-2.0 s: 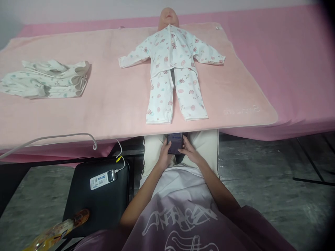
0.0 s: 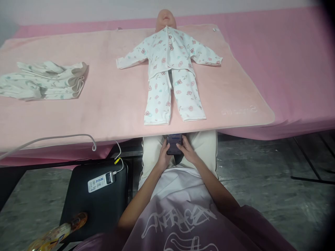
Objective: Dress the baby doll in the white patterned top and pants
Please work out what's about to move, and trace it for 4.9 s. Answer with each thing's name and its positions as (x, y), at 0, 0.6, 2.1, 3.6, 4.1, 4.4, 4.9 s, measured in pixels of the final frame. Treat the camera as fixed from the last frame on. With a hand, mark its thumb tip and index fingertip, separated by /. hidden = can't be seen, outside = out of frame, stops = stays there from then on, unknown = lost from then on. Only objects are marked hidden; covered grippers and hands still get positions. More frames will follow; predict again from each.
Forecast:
right hand: (177, 144)/(175, 135) (175, 148)/(176, 134) (179, 143)/(177, 136) (181, 138)/(177, 132) stops

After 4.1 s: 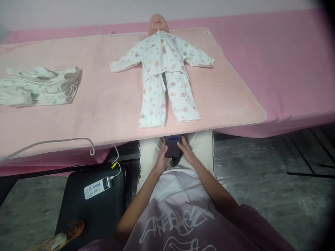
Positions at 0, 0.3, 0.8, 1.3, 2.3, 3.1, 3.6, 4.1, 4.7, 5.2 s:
black smartphone: (172, 146) (173, 147) (173, 146) (175, 148) (165, 152) (157, 155) (154, 155) (153, 156) (147, 150) (149, 150)
left hand: (168, 145)/(170, 140) (168, 145)/(170, 140) (168, 145)/(170, 140) (169, 148)/(173, 143) (158, 155)/(163, 148) (150, 160)/(155, 152) (147, 161)/(152, 153) (142, 157)/(149, 152) (138, 146)/(143, 143) (141, 147)/(142, 143)
right hand: (177, 141)/(174, 135) (177, 140)/(174, 135) (178, 140)/(174, 135) (180, 136)/(179, 132) (169, 156)/(170, 139) (162, 172)/(163, 142) (159, 173)/(159, 142) (157, 156)/(156, 143) (149, 145)/(152, 135) (146, 141)/(153, 136)

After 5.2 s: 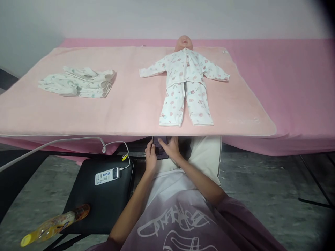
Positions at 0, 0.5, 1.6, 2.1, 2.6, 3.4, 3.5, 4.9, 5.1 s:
black smartphone: (161, 147) (156, 157) (133, 173) (120, 185) (107, 197) hidden hidden hidden hidden
left hand: (154, 143)/(155, 139) (148, 156)/(149, 153) (126, 174)/(127, 172) unknown
right hand: (159, 138)/(165, 135) (154, 151)/(160, 149) (163, 149)/(162, 150) (163, 156)/(161, 157) (177, 163)/(175, 167) (187, 54)/(191, 60) (186, 58)/(190, 65) (185, 54)/(188, 57) (182, 57)/(187, 57)

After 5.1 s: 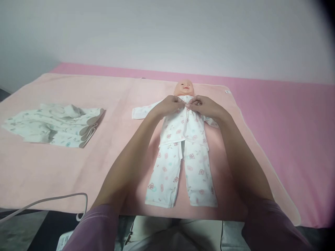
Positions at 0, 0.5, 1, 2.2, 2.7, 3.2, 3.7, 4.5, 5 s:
white pink-patterned baby top: (184, 122) (184, 122) (185, 122) (185, 122) (184, 120) (184, 120) (184, 120) (187, 115) (184, 116)
left hand: (183, 107)/(179, 109) (185, 106)/(183, 107) (186, 107)/(181, 107) (186, 104)/(182, 106) (184, 98)/(177, 100) (184, 95)/(177, 99) (184, 94)/(182, 97) (152, 120)/(151, 126) (166, 105)/(165, 100)
right hand: (183, 108)/(189, 107) (187, 107)/(191, 108) (187, 108)/(189, 108) (188, 105)/(189, 108) (185, 100)/(187, 98) (186, 98)/(189, 99) (187, 98)/(187, 97) (220, 125)/(225, 132) (214, 114)/(215, 107)

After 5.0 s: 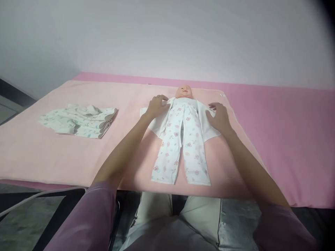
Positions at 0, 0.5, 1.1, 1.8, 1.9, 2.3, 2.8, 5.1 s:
white pink-patterned baby pants: (182, 145) (182, 145) (181, 150) (183, 167) (182, 173) (186, 180) (186, 195) (174, 96)
left hand: (168, 105)/(168, 102) (166, 97)/(165, 95) (179, 125)/(173, 122) (182, 154)/(175, 142) (183, 165)/(176, 147) (182, 177)/(175, 156) (177, 186)/(171, 180) unknown
right hand: (208, 112)/(209, 107) (193, 108)/(195, 107) (189, 131)/(196, 126) (189, 160)/(197, 144) (191, 171)/(198, 149) (194, 181)/(204, 164) (203, 189)/(206, 191) (184, 169)/(180, 144)

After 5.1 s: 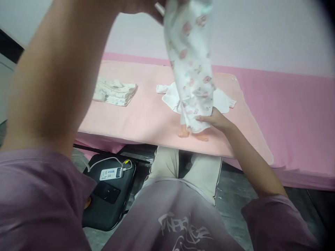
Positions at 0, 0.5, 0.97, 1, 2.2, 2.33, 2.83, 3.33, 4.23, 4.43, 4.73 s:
baby doll: (196, 92) (196, 92) (196, 92) (196, 92) (196, 94) (198, 92) (201, 91) (200, 93) (192, 94) (189, 93) (193, 92)
white pink-patterned baby pants: (191, 63) (97, 97) (89, 118) stops
right hand: (194, 118)/(191, 107) (132, 113)/(138, 107) (167, 91)/(171, 85) (172, 89)/(176, 83) (183, 91)/(186, 82) (189, 86)/(190, 79) (190, 83)/(193, 75) (210, 93)/(209, 87) (217, 101)/(214, 97) unknown

